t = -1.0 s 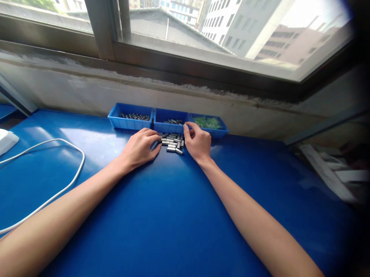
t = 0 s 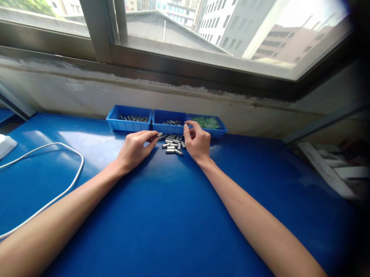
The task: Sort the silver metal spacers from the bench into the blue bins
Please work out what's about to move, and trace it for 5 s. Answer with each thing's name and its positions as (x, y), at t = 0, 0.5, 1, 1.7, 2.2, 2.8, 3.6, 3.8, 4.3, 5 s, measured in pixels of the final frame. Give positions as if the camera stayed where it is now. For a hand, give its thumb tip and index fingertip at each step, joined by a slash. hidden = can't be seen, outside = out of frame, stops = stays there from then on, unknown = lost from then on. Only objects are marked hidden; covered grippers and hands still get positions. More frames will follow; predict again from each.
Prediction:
silver metal spacer: (160, 135) (163, 136) (182, 121) hidden hidden hidden hidden hidden hidden hidden
silver metal spacer: hidden hidden hidden (170, 150) (163, 144) (162, 136) (184, 123) hidden hidden hidden
left hand: (158, 138)/(160, 135) (165, 140)/(162, 136) (167, 149)/(168, 144) (168, 152)/(171, 149) (163, 146)/(168, 140) (164, 139)/(163, 129) (154, 134)/(155, 133) (155, 139)/(157, 135) (159, 135)/(159, 128) (164, 138)/(161, 129)
right hand: (185, 126)/(184, 123) (168, 144)/(164, 133) (184, 126)/(182, 124) (182, 128)/(179, 127) (180, 131)/(177, 130) (169, 142)/(167, 134) (186, 124)/(187, 124) (185, 125)/(186, 125) (187, 125)/(184, 127) (167, 147)/(163, 138)

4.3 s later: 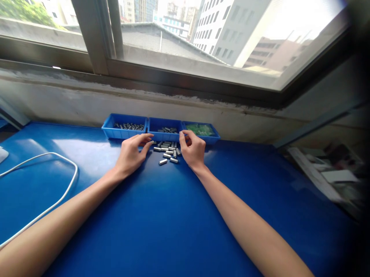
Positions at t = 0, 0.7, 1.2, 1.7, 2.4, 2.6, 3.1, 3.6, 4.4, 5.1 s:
silver metal spacer: (154, 142) (157, 145) (160, 148) hidden hidden hidden hidden hidden hidden hidden
silver metal spacer: hidden hidden hidden hidden (151, 142) (153, 144) (159, 146) (161, 142) hidden hidden
left hand: (153, 143)/(154, 136) (158, 146)/(156, 137) (161, 148)/(157, 145) (158, 149)/(157, 146) (151, 143)/(155, 137) (153, 141)/(156, 134) (160, 147)/(158, 133) (157, 143)/(157, 135) (158, 152)/(159, 149) (160, 146)/(156, 139)
right hand: (181, 133)/(179, 135) (162, 154)/(158, 146) (162, 152)/(159, 147) (178, 134)/(178, 132) (175, 136)/(174, 134) (168, 144)/(166, 139) (163, 151)/(161, 145) (166, 147)/(164, 142) (177, 135)/(175, 134) (164, 149)/(162, 140)

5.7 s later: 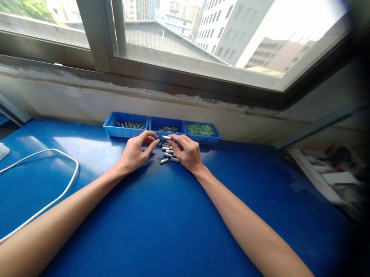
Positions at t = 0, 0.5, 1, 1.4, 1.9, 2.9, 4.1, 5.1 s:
silver metal spacer: (164, 161) (165, 158) (160, 145) (163, 146) (180, 128) hidden hidden hidden
silver metal spacer: (175, 160) (175, 160) (175, 160) (175, 160) (175, 160) (166, 148) (170, 133) hidden
silver metal spacer: hidden hidden hidden hidden hidden (167, 155) (167, 155) (163, 149)
left hand: (161, 143)/(159, 139) (166, 160)/(165, 158) (163, 146)/(160, 137) (163, 147)/(160, 139) (170, 163)/(176, 157) (167, 151)/(170, 145) (163, 144)/(161, 125) (166, 151)/(166, 148)
right hand: (170, 141)/(168, 136) (183, 130)/(182, 129) (170, 144)/(167, 137) (164, 149)/(162, 144) (181, 131)/(181, 130) (182, 131)/(179, 133) (173, 138)/(171, 133) (179, 132)/(177, 131)

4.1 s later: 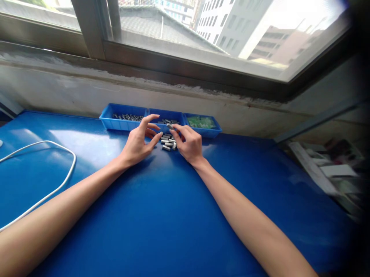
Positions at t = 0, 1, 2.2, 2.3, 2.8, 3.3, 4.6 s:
silver metal spacer: (166, 148) (162, 141) (165, 136) (164, 136) (179, 123) hidden hidden
silver metal spacer: hidden hidden hidden hidden hidden (161, 145) (163, 137)
left hand: (162, 136)/(160, 116) (165, 144)/(166, 141) (165, 138)/(162, 129) (165, 138)/(163, 130) (168, 152)/(172, 147) (165, 147)/(168, 145) (164, 139)/(166, 124)
right hand: (172, 131)/(170, 126) (179, 124)/(177, 124) (165, 140)/(163, 133) (164, 141)/(162, 134) (181, 124)/(180, 121) (180, 124)/(177, 124) (164, 143)/(161, 134)

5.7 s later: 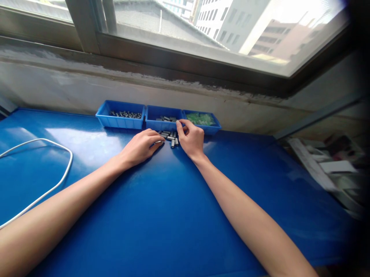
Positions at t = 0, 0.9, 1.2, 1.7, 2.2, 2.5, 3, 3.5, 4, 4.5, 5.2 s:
silver metal spacer: (160, 142) (161, 134) (163, 135) (175, 120) hidden hidden hidden hidden hidden hidden hidden
silver metal spacer: hidden hidden hidden hidden (156, 140) (161, 138) (161, 138) (168, 157) (167, 151) (157, 130) (167, 126)
left hand: (163, 143)/(167, 141) (162, 135)/(161, 117) (163, 136)/(158, 112) (165, 143)/(169, 135) (162, 141)/(165, 139) (162, 141)/(165, 138) (162, 134)/(161, 135) (163, 139)/(163, 140) (169, 155)/(171, 148) (158, 133)/(164, 121) (157, 132)/(160, 117)
right hand: (177, 122)/(176, 123) (165, 138)/(163, 129) (162, 138)/(160, 131) (178, 123)/(178, 120) (177, 123)/(175, 122) (177, 123)/(175, 122) (177, 123)/(175, 122) (177, 123)/(175, 123) (176, 123)/(174, 123) (168, 135)/(163, 124) (171, 129)/(169, 125)

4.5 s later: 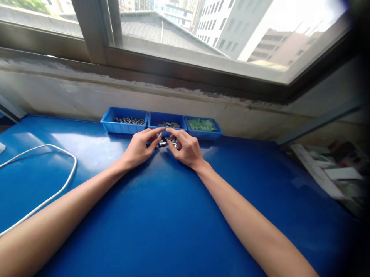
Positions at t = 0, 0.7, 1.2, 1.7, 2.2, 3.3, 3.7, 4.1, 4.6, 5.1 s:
silver metal spacer: (159, 136) (169, 132) hidden hidden hidden hidden hidden hidden hidden hidden
silver metal spacer: hidden hidden (161, 142) (159, 140) (159, 137) (182, 125) hidden hidden hidden hidden
silver metal spacer: hidden hidden hidden (168, 145) (168, 145) (169, 144) (165, 147) (163, 143) (159, 136) (163, 139)
left hand: (161, 139)/(166, 127) (159, 138)/(163, 123) (163, 146)/(164, 140) (161, 140)/(163, 137) (162, 140)/(161, 136) (168, 145)/(170, 142) (167, 152)/(169, 151) (163, 144)/(169, 138) (160, 134)/(161, 127) (163, 138)/(164, 131)
right hand: (170, 141)/(166, 130) (173, 135)/(171, 131) (183, 127)/(180, 126) (182, 128)/(179, 130) (180, 130)/(177, 132) (182, 127)/(182, 126) (182, 128)/(180, 129) (181, 128)/(179, 130) (177, 131)/(176, 130) (166, 143)/(162, 139)

